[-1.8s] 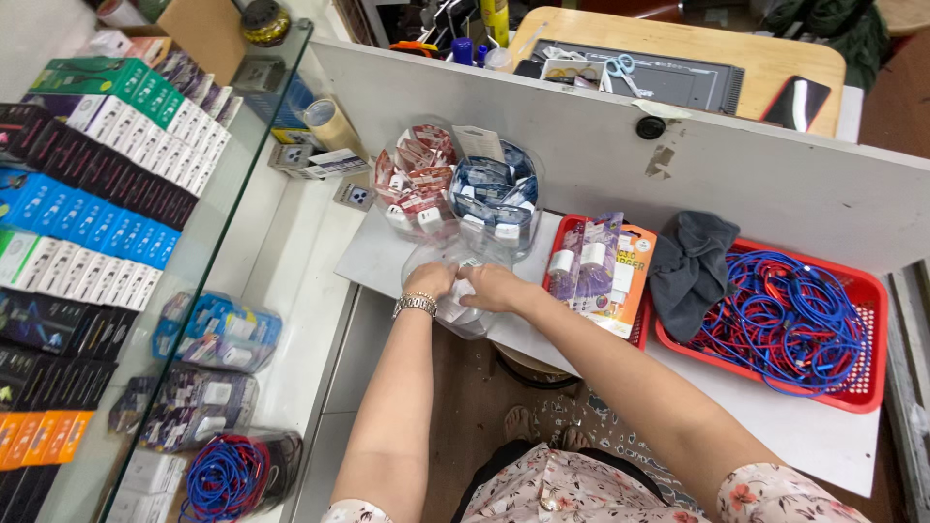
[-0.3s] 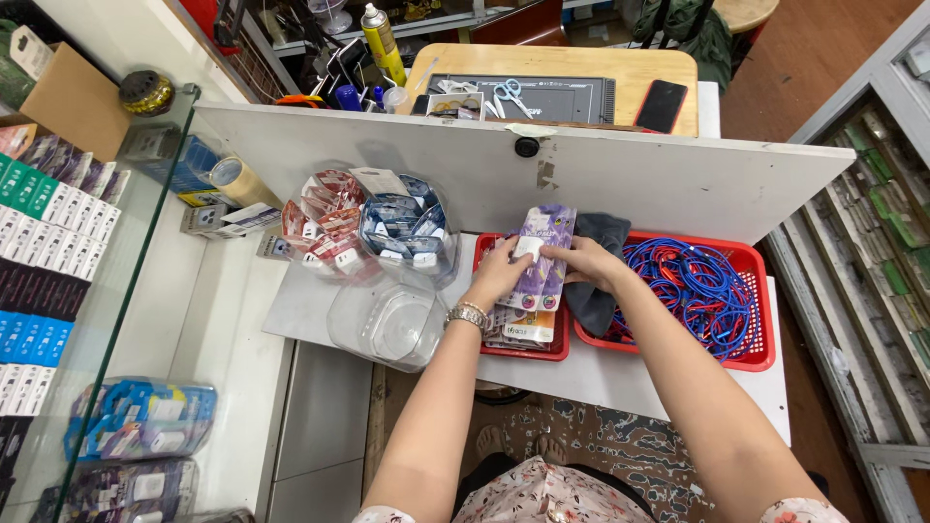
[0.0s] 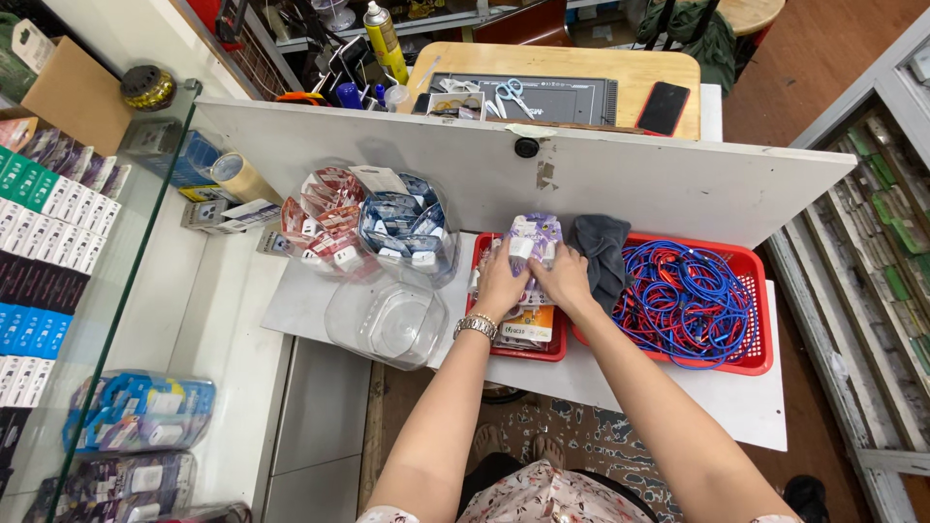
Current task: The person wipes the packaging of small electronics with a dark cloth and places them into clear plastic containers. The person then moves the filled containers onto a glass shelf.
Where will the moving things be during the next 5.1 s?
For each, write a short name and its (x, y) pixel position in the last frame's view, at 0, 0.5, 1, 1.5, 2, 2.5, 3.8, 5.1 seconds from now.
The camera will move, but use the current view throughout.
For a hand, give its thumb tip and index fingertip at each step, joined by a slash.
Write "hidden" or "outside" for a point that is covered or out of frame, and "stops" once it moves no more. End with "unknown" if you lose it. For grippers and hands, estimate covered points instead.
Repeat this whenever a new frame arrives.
dark grey cloth: (602, 259) (602, 259) (602, 259) (572, 237) (623, 238) (602, 241) (597, 283) (620, 276)
purple charger package: (530, 250) (516, 250) (496, 245) (507, 236) (559, 242) (561, 246) (516, 223) (366, 299)
left hand: (531, 268)/(506, 235) (513, 285)/(506, 254) (488, 237)/(499, 232) (513, 238)/(522, 229) (564, 249)/(570, 237) (568, 271)/(567, 240) (516, 207)/(478, 194) (329, 293)/(329, 285)
right hand: (529, 262)/(557, 242) (523, 275)/(545, 255) (559, 265)/(562, 250) (569, 266)/(592, 246) (626, 234)/(639, 225) (592, 228)/(614, 212) (613, 255)/(593, 258) (373, 282)/(371, 271)

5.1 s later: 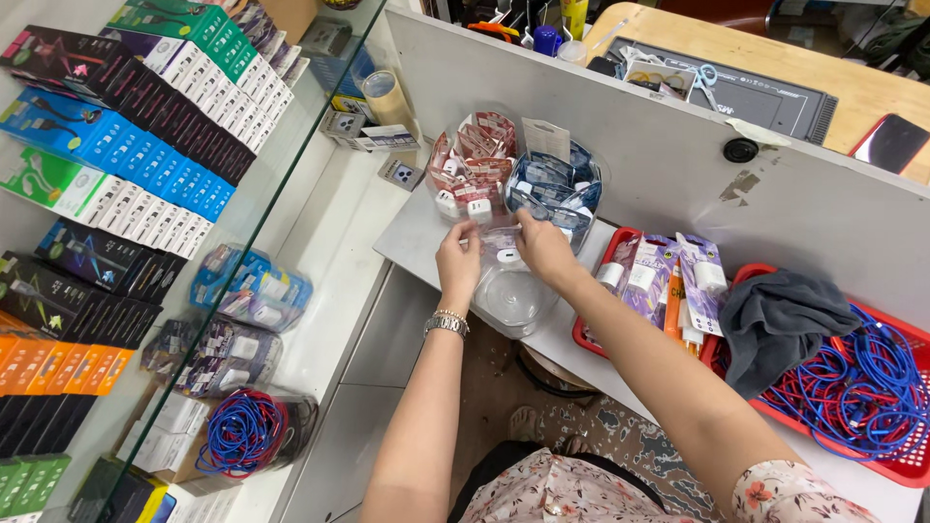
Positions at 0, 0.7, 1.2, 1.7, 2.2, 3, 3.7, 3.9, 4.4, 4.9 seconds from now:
dark grey cloth: (777, 323) (777, 323) (777, 323) (755, 303) (785, 291) (765, 279) (771, 257) (762, 260) (782, 248) (700, 286)
purple charger package: (702, 283) (702, 283) (702, 263) (697, 266) (761, 244) (789, 247) (772, 258) (729, 274) (752, 268) (691, 224)
left hand: (476, 233)/(476, 224) (499, 228)/(503, 226) (647, 240)/(649, 244) (691, 280)/(685, 270) (724, 262)/(731, 251) (783, 281)/(777, 237) (753, 295)/(761, 203) (745, 296)/(746, 262) (753, 304)/(756, 266) (710, 220)/(698, 201)
right hand: (519, 236)/(520, 225) (526, 233)/(529, 208) (697, 252)/(722, 230) (796, 300)/(817, 289) (805, 284)/(833, 265) (836, 263)/(787, 247) (780, 253)/(826, 234) (783, 256)/(817, 226) (815, 247)/(834, 228) (728, 299)/(768, 267)

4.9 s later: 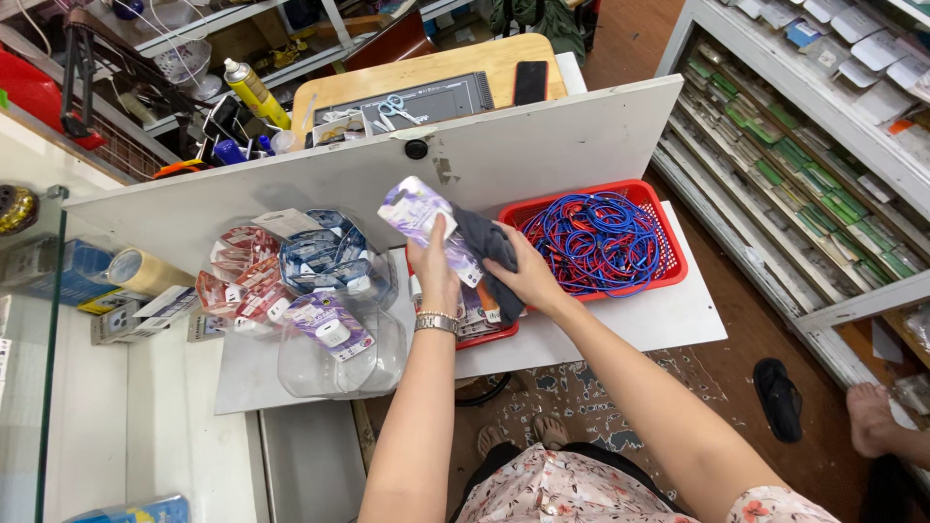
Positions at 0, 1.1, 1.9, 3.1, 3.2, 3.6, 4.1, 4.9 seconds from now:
dark grey cloth: (491, 259) (561, 235) (561, 235) (509, 197) (506, 207) (510, 211) (490, 224) (482, 238)
purple charger package: (429, 228) (304, 337) (331, 311) stops
purple charger package: (437, 280) (437, 280) (437, 280) (475, 257) (466, 248) (473, 251) (465, 246) (427, 239)
left hand: (438, 217)/(426, 207) (278, 357)/(292, 352) (433, 273)/(417, 266) (468, 251)/(456, 239) (475, 257)/(442, 230) (490, 256)/(455, 235) (487, 262)/(472, 245) (442, 231)/(439, 221)
right hand: (487, 264)/(495, 223) (312, 342)/(305, 332) (472, 234)/(475, 209) (511, 195)/(512, 184) (509, 199)/(496, 198) (495, 230)/(496, 223) (475, 239)/(481, 223) (469, 272)/(476, 229)

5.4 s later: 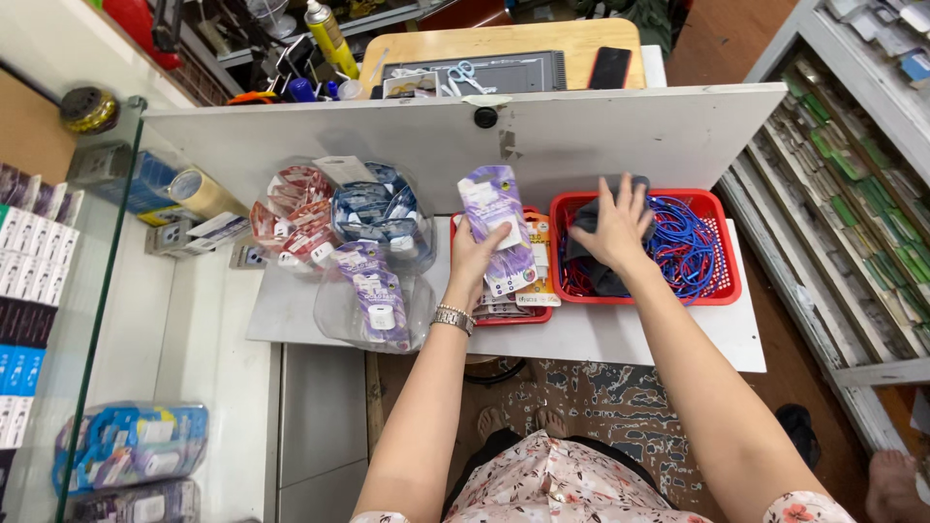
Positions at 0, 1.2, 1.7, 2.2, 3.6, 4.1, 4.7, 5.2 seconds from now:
dark grey cloth: (599, 244) (612, 249) (612, 249) (612, 249) (549, 206) (539, 212) (509, 216) (526, 281)
purple charger package: (497, 225) (333, 295) (332, 299) (359, 274) stops
purple charger package: (473, 243) (473, 243) (473, 243) (484, 256) (483, 216) (508, 237) (512, 268) (461, 223)
left hand: (507, 226)/(496, 210) (314, 304)/(319, 300) (313, 299)/(314, 296) (461, 252)/(455, 252) (479, 241)/(485, 225) (493, 251)/(501, 233) (502, 224)/(504, 209) (441, 210)/(470, 199)
right hand: (574, 234)/(607, 176) (355, 310)/(357, 301) (346, 327)/(338, 298) (495, 240)/(502, 216) (540, 202)/(551, 180) (533, 211)/(537, 190) (519, 207)/(507, 212) (528, 279)/(518, 254)

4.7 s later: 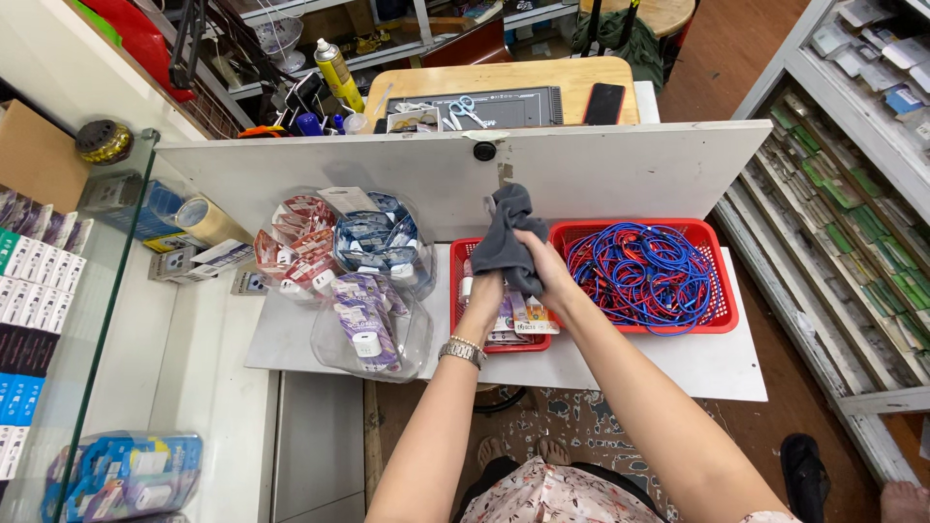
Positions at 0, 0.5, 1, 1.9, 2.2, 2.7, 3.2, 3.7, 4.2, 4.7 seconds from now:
dark grey cloth: (509, 240) (525, 304) (585, 289) (585, 289) (585, 289) (585, 289) (585, 289) (585, 289) (576, 280) (559, 290)
purple charger package: (511, 291) (462, 246) (496, 267) (346, 315) (350, 330) (336, 329) (357, 316) (365, 296) stops
orange charger package: (536, 312) (536, 312) (536, 312) (536, 312) (536, 312) (536, 312) (536, 312) (536, 312) (536, 312) (525, 270)
left hand: (501, 247)/(504, 233) (443, 233)/(471, 223) (512, 261)/(466, 232) (299, 332)/(305, 327) (328, 357)/(326, 341) (318, 350)/(311, 335) (336, 341)/(328, 324) (408, 281)/(410, 269) (531, 288)/(516, 281) (538, 295)/(513, 276)
right hand: (518, 232)/(507, 236) (526, 302)/(517, 277) (541, 242)/(547, 229) (336, 355)/(333, 340) (349, 329)/(349, 315) (330, 326)/(322, 312) (364, 300)/(370, 292) (428, 273)/(431, 262) (576, 305)/(581, 254) (563, 303)/(567, 274)

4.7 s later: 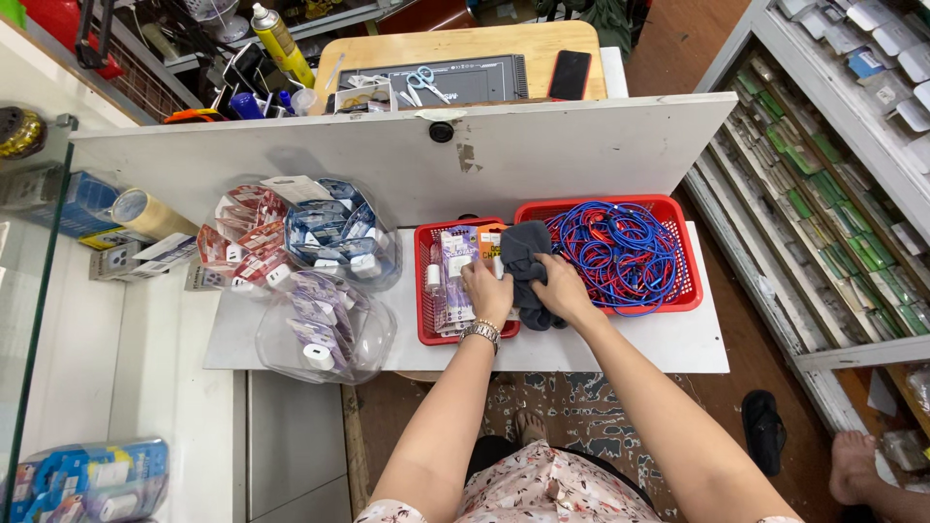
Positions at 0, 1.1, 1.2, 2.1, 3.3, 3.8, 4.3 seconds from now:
dark grey cloth: (529, 273) (467, 244) (472, 254) (481, 223) (517, 260) (566, 247) (566, 247)
orange charger package: (493, 254) (429, 221) (432, 231) (458, 224) (441, 238) (442, 255) (319, 276)
left hand: (508, 277)/(482, 259) (436, 240)/(443, 221) (432, 241)/(440, 222) (483, 272)/(478, 255) (449, 228)/(413, 224) (452, 269)/(418, 230) (338, 329)/(307, 299)
right hand: (534, 285)/(536, 255) (468, 281)/(479, 231) (476, 283)/(480, 233) (468, 240)/(478, 207) (511, 264)/(509, 252) (455, 222)/(458, 204) (334, 247)/(323, 218)

